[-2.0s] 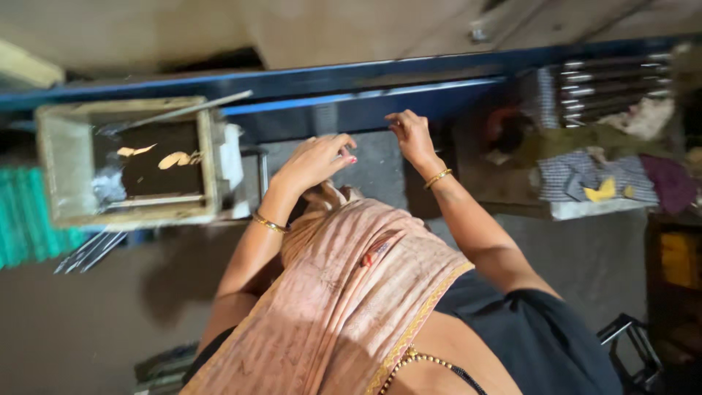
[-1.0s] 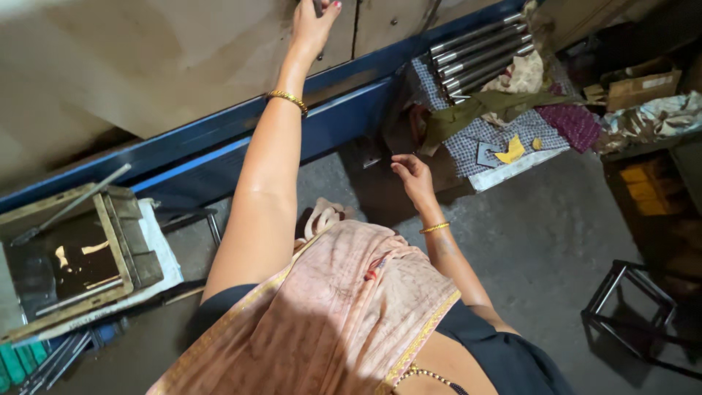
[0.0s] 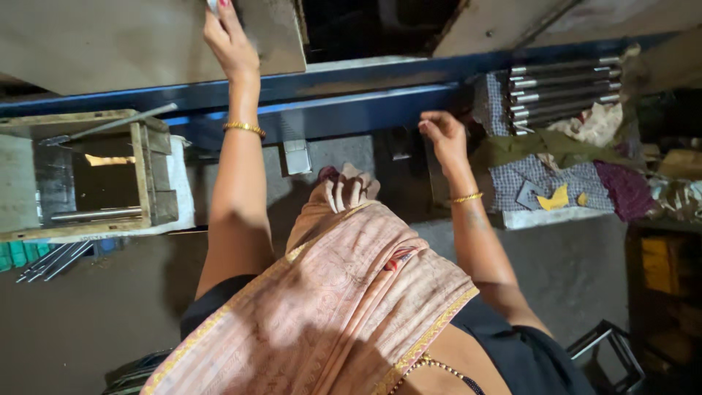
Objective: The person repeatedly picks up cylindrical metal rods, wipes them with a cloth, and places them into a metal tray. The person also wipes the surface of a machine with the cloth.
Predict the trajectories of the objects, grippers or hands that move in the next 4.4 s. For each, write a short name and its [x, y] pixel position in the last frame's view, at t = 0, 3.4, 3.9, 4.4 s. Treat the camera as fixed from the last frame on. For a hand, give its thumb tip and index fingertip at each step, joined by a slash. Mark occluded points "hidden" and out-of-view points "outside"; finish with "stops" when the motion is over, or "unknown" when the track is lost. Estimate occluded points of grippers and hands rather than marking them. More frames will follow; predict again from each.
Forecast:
sliding machine door with handle: [154, 42] [89, 76] [75, 67] [78, 68]
left hand: outside/[231, 3] [150, 89]/[169, 103] [148, 89]/[169, 103] [148, 78]/[168, 92]

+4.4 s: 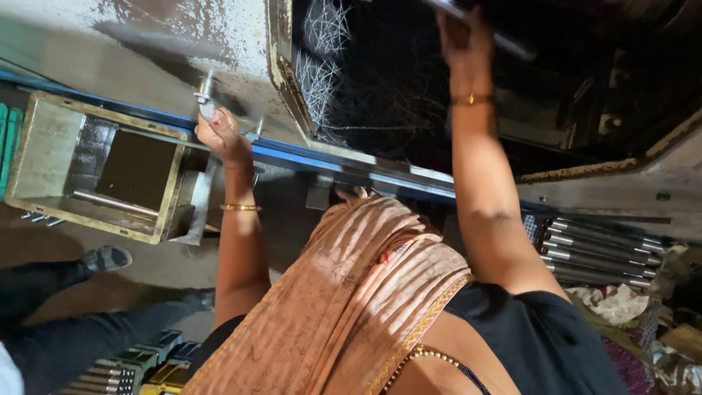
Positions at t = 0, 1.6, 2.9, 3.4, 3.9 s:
sliding machine door with handle: [154, 60] hidden [135, 33] [128, 31] [136, 31]
shiny silver metal rod: [483, 30] [457, 168] [470, 173] [484, 180] [563, 258]
right hand: outside [436, 155]/[463, 138] [460, 142]/[488, 129] [469, 143]/[498, 133] [525, 173]/[571, 165]

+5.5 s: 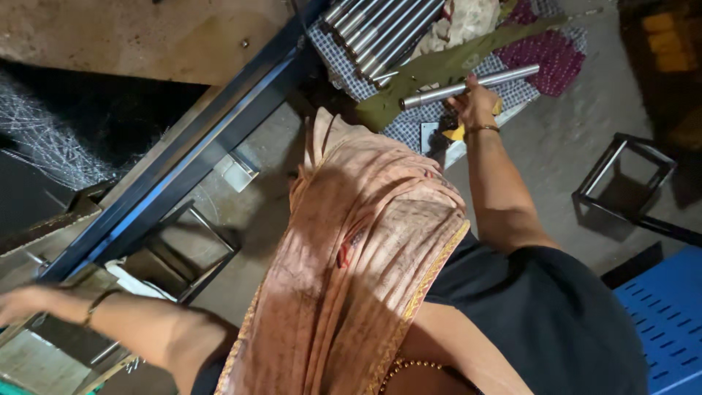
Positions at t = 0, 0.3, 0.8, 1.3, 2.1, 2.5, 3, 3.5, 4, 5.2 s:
sliding machine door with handle: [38, 250] [38, 250] [38, 250] [38, 250] [38, 250] [38, 250] [38, 250] [38, 250] [38, 250] outside
dark metal rod with shiny ends: [404, 33] [404, 33] [404, 33] [404, 33] [415, 24] [411, 25] [320, 86] [244, 87] [171, 35] [162, 75]
crumpled white rag: [463, 24] [463, 24] [429, 60] [423, 61] [442, 59] [442, 59] [442, 59] [442, 59] [442, 59] hidden
right hand: [471, 65]/[464, 73] [478, 37]/[493, 32] [439, 14]/[440, 32] [437, 22]/[458, 13] outside [420, 7]/outside [318, 98]/[307, 81] [230, 123]/[214, 94] [149, 93]/[133, 31] [124, 91]/[110, 87]

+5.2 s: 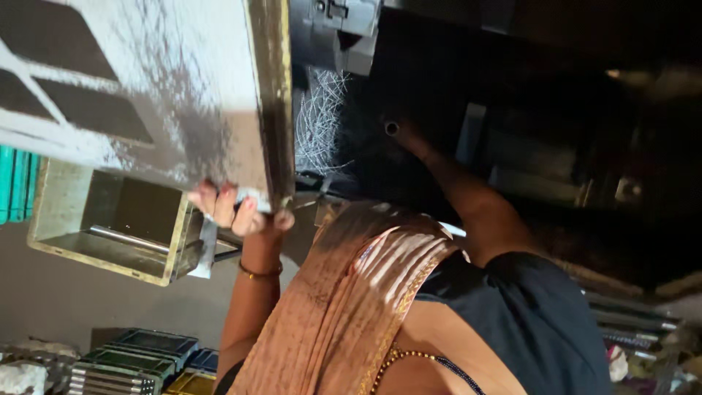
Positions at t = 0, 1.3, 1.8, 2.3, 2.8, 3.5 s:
sliding machine door with handle: [154, 93] [164, 97] [167, 97] [173, 110] [169, 109] [177, 108]
dark metal rod with shiny ends: [395, 129] [487, 64] [497, 53] [500, 58] [496, 37] [500, 30]
left hand: [279, 214]/[250, 199] [287, 198]/[261, 176] [289, 200]/[261, 177] [290, 204]/[263, 189] [289, 207]/[263, 191] [292, 196]/[267, 178]
right hand: [372, 115]/[368, 104] [461, 72]/[484, 53] [504, 65]/[536, 46] [505, 67]/[532, 47] [497, 47]/[520, 23] [503, 35]/[503, 22]

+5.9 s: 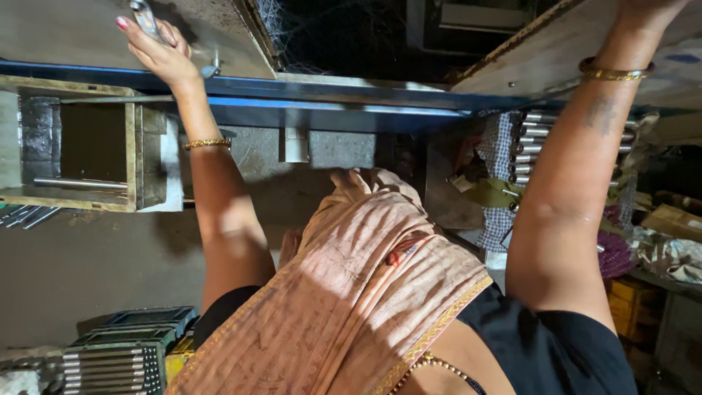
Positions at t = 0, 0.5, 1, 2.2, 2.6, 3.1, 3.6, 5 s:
sliding machine door with handle: [132, 38] [128, 26] [111, 20] [112, 36] [114, 36] [104, 34] [106, 32] outside
left hand: [109, 18]/[153, 27] [107, 16]/[149, 24] [102, 24]/[147, 34] [110, 61]/[147, 60] [107, 59]/[142, 60] [110, 59]/[146, 59] [112, 59]/[148, 59] [60, 14]/[96, 5]

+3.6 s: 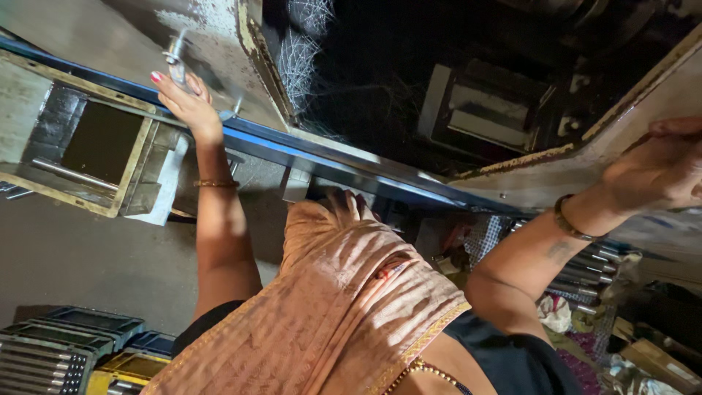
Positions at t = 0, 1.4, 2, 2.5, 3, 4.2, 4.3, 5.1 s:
sliding machine door with handle: [154, 53] [180, 25] [185, 37] [225, 42] [309, 58] [337, 88] stops
left hand: [151, 74]/[184, 80] [119, 28]/[154, 27] [152, 31]/[190, 40] [236, 72]/[242, 60] [363, 119]/[370, 124] [393, 151]/[396, 139] [370, 162]/[374, 160] [325, 250]/[328, 246]

